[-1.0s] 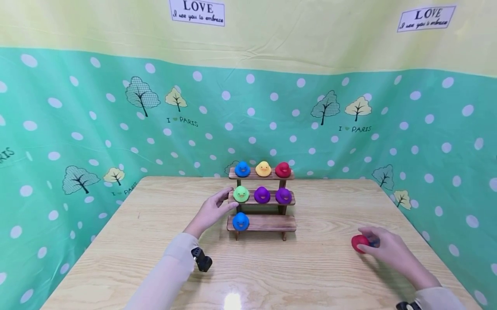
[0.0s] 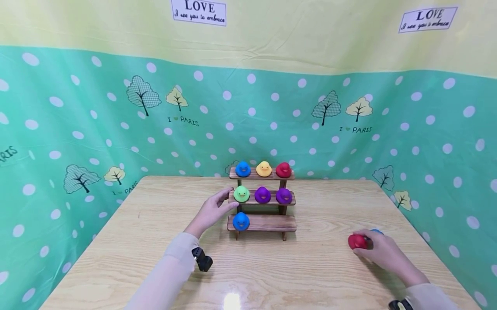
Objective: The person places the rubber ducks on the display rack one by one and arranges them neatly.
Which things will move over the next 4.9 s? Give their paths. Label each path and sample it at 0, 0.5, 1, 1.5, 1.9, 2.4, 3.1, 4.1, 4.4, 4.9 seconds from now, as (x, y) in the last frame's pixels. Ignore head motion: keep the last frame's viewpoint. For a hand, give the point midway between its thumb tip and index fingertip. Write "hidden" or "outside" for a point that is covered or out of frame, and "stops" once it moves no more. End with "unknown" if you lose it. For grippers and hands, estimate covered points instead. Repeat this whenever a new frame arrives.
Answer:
red rubber duck: (357, 242) (354, 241) (341, 232) (314, 227) (297, 225) (275, 224) (265, 221) stops
right hand: (353, 244) (351, 243) (335, 235) (311, 231) (293, 228) (270, 226) (260, 224) (266, 225) (270, 226) (287, 228)

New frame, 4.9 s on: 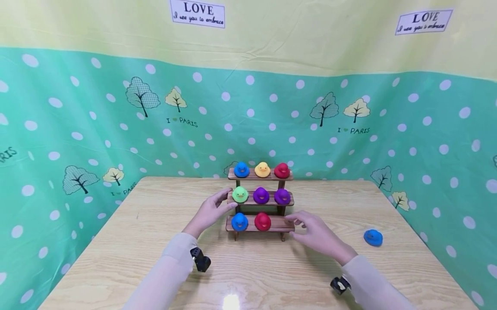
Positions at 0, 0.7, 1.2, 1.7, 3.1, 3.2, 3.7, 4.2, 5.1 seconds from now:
blue rubber duck: (374, 238) (374, 238) (374, 238) (374, 238) (372, 235) (371, 233) (360, 229) (346, 225) (308, 223)
right hand: (285, 228) (324, 226) (356, 225) (366, 229) (368, 234) (367, 233) (357, 230) (341, 224) (303, 225)

